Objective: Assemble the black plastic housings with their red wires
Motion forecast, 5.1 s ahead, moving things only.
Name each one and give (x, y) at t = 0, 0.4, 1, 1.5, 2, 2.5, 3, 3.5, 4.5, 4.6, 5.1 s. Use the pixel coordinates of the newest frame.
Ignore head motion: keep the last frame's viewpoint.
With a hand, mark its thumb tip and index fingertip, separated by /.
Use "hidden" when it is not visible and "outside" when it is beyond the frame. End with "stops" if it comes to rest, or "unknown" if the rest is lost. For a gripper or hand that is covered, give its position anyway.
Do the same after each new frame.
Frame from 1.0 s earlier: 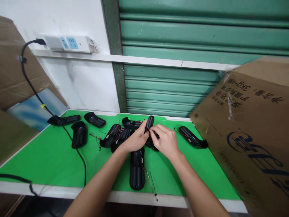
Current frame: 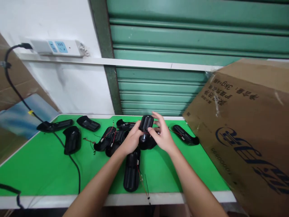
black plastic housing with red wire: (146, 130) (148, 129) (149, 129) (149, 129) (149, 128) (153, 130) (181, 117) (169, 133) (178, 135) stops
black plastic housing shell: (152, 143) (152, 143) (152, 143) (152, 143) (152, 143) (152, 143) (152, 143) (152, 143) (149, 135) stops
left hand: (143, 132)/(147, 124) (144, 132)/(148, 124) (147, 132)/(150, 123) (145, 135)/(150, 122) (146, 127)/(147, 118) (152, 128)/(148, 114) (156, 138)/(160, 132) (154, 147)/(157, 140) (138, 132)/(143, 126) (138, 134)/(140, 125) (135, 136)/(134, 124)
right hand: (149, 128)/(151, 113) (147, 133)/(148, 114) (148, 133)/(148, 117) (147, 133)/(148, 118) (148, 131)/(147, 114) (151, 130)/(151, 117) (178, 115)/(184, 105) (170, 130)/(167, 126) (154, 128)/(153, 123) (153, 129)/(152, 123) (153, 132)/(150, 123)

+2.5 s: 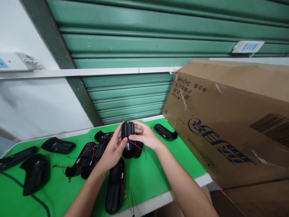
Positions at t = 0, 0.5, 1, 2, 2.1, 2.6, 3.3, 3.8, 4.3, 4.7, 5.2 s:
black plastic housing with red wire: (129, 138) (156, 118) (149, 136) (158, 135) stops
black plastic housing with red wire: hidden (110, 145) (110, 145) (112, 142) (111, 142) (110, 142) (97, 130) (95, 130) (110, 137) (108, 145) (114, 151)
black plastic housing shell: (138, 149) (138, 149) (138, 149) (132, 141) (132, 141) (132, 142) (120, 144) (120, 144) hidden hidden hidden
left hand: (129, 136)/(125, 121) (135, 145)/(138, 137) (137, 154)/(140, 145) (119, 143)/(123, 134) (119, 144)/(120, 134) (117, 146)/(115, 134) (112, 133)/(103, 122) (112, 133)/(102, 122) (125, 141)/(120, 126) (122, 137)/(124, 126) (128, 139)/(132, 135)
right hand: (128, 138)/(128, 124) (154, 116)/(158, 105) (151, 132)/(148, 128) (134, 134)/(133, 128) (135, 135)/(133, 129) (135, 137)/(130, 129) (120, 149)/(127, 149) (121, 153)/(128, 164) (122, 134)/(124, 138) (121, 136)/(125, 138) (131, 128)/(133, 129)

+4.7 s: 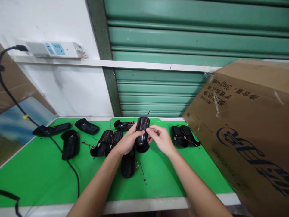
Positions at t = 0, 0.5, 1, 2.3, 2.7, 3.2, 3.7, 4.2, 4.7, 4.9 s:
black plastic housing with red wire: (142, 134) (145, 141) (144, 142) (143, 138) (141, 139) (141, 140) stops
left hand: (146, 130)/(146, 121) (151, 134)/(153, 131) (151, 133)/(150, 127) (143, 125)/(142, 118) (142, 125)/(140, 118) (142, 128)/(145, 120) (144, 128)/(145, 122) (142, 129)/(144, 123) stops
right hand: (146, 129)/(146, 132) (156, 124)/(156, 125) (153, 127)/(155, 125) (146, 130)/(149, 130) (144, 135)/(140, 135) (145, 138)/(142, 127) (145, 137)/(143, 129) (145, 137)/(144, 135) (145, 137)/(145, 139) (145, 137)/(144, 139)

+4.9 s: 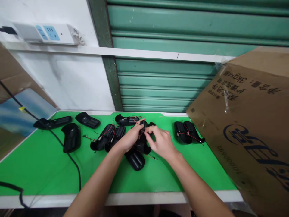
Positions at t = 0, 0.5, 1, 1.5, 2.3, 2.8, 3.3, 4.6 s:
black plastic housing with red wire: (143, 136) (142, 135) (145, 130) (151, 130) (153, 128) (155, 129) (153, 129) (155, 131)
left hand: (144, 125)/(146, 119) (143, 124)/(144, 117) (144, 124)/(144, 113) (148, 124)/(148, 111) (151, 127)/(152, 117) (151, 130)/(154, 119) (150, 130)/(154, 119) (152, 130)/(153, 117)
right hand: (147, 133)/(147, 134) (147, 133)/(145, 137) (148, 133)/(146, 133) (151, 127)/(152, 116) (155, 125)/(155, 111) (153, 132)/(153, 112) (151, 132)/(152, 116) (154, 127)/(153, 116)

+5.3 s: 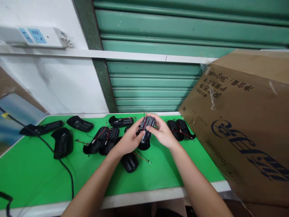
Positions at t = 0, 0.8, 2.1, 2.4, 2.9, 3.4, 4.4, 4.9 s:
black plastic housing with red wire: (129, 161) (129, 161) (139, 133) (141, 133) (142, 137) (142, 135) (141, 135) (138, 133)
black plastic housing with red wire: (146, 131) (161, 131) (164, 132) stops
left hand: (146, 132)/(147, 118) (135, 125)/(138, 122) (131, 119)/(135, 125) (137, 122)/(147, 132) (145, 138)/(148, 130) (146, 129)/(148, 127) (142, 122)/(145, 127) (137, 121)/(143, 124)
right hand: (147, 127)/(146, 117) (161, 124)/(160, 116) (143, 144)/(140, 123) (145, 141)/(141, 117) (149, 124)/(151, 121) (146, 124)/(149, 126) (144, 127)/(144, 125) (144, 130)/(139, 119)

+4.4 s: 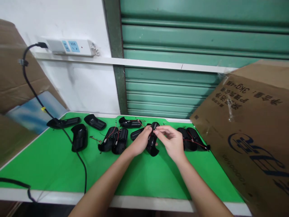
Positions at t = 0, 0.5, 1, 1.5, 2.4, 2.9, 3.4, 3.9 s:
black plastic housing with red wire: (153, 139) (150, 137) (150, 138) (150, 139) (149, 137) (149, 136) (151, 133) (155, 137)
left hand: (154, 126)/(156, 131) (148, 125)/(153, 128) (148, 127)/(154, 132) (148, 127)/(153, 133) (146, 128)/(152, 133) (148, 128)/(152, 125) (150, 131)/(154, 130) (153, 136)/(156, 131)
right hand: (155, 131)/(155, 129) (155, 134)/(152, 123) (154, 135)/(154, 123) (154, 135)/(151, 130) (153, 135)/(151, 134) (152, 136)/(148, 136) (155, 134)/(154, 131) (157, 137)/(157, 119)

